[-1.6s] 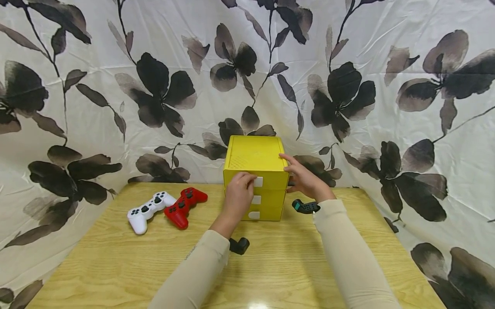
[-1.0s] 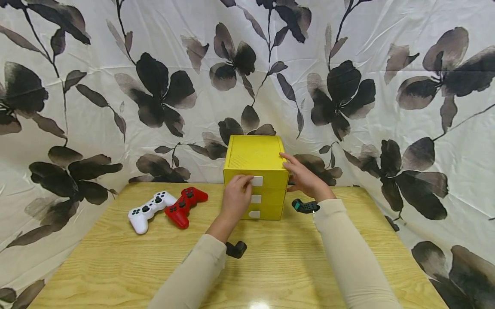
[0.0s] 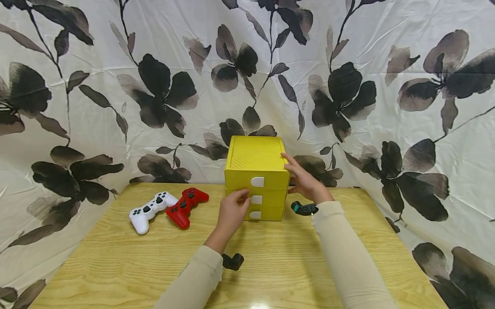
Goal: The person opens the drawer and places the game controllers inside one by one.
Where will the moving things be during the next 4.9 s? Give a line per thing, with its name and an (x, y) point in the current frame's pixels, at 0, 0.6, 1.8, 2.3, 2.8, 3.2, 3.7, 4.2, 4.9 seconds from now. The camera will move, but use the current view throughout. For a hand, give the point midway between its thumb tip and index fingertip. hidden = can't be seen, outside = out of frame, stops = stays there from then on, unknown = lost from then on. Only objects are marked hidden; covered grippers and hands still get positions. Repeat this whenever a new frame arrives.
yellow drawer with white tab: (257, 199) (256, 200) (257, 201) (257, 205) (257, 209) (257, 211) (258, 216) stops
left hand: (244, 194) (246, 196) (248, 198) (248, 202) (248, 207) (249, 212) (249, 218) (248, 221) (236, 221)

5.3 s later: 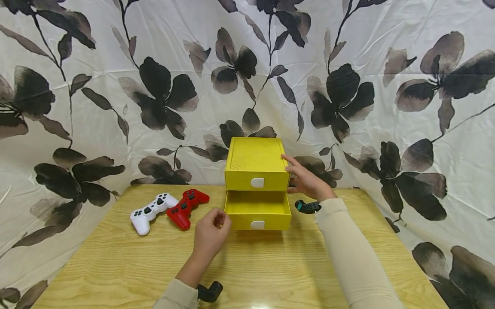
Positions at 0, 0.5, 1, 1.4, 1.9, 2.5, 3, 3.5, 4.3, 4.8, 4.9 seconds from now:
red game controller: (187, 206) (187, 206) (187, 206) (187, 206) (187, 206) (187, 206) (196, 192) (195, 194) (197, 202) stops
left hand: (221, 217) (209, 211) (202, 205) (196, 199) (191, 196) (188, 195) (187, 199) (185, 202) (186, 211) stops

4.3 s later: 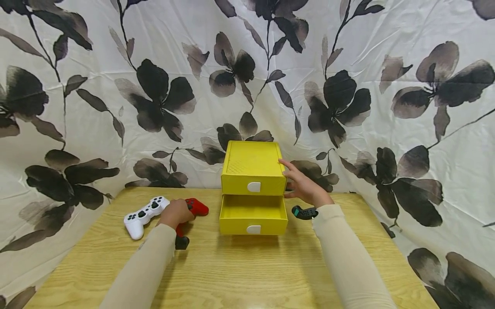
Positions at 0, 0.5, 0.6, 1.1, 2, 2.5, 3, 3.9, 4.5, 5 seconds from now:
red game controller: (192, 208) (192, 209) (193, 209) (197, 201) (203, 190) (208, 186) (218, 183) (243, 182) (268, 184) (271, 187)
left hand: (182, 214) (184, 213) (184, 213) (186, 208) (185, 197) (185, 193) (190, 185) (209, 183) (228, 185) (242, 186)

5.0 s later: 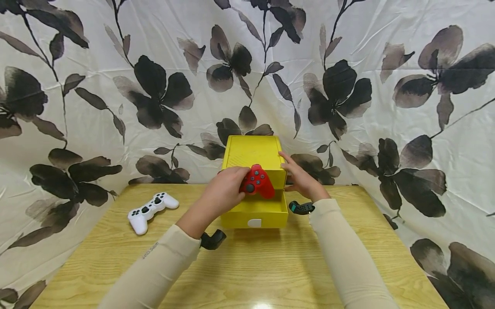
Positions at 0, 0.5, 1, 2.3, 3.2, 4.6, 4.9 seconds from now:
red game controller: (254, 182) (260, 185) (264, 192) (262, 206) (261, 208) (253, 206) (253, 206)
left hand: (240, 182) (247, 184) (250, 189) (249, 205) (250, 208) (244, 204) (244, 208)

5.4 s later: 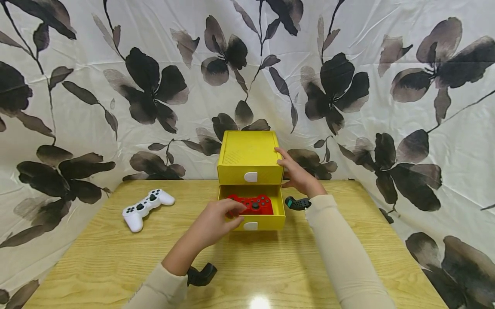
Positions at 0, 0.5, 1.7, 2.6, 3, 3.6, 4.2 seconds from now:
yellow drawer with white tab: (251, 221) (251, 221) (251, 221) (252, 217) (251, 215) (251, 210) (250, 204)
left hand: (238, 215) (238, 221) (243, 225) (244, 219) (244, 217) (244, 210) (243, 203)

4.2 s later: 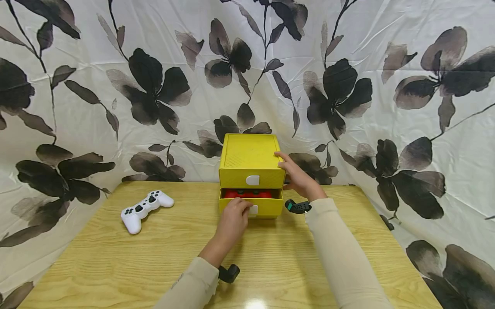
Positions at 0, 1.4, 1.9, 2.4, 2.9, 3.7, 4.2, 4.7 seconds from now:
left hand: (244, 206) (243, 196) (243, 195) (241, 196) (238, 201) (241, 210) stops

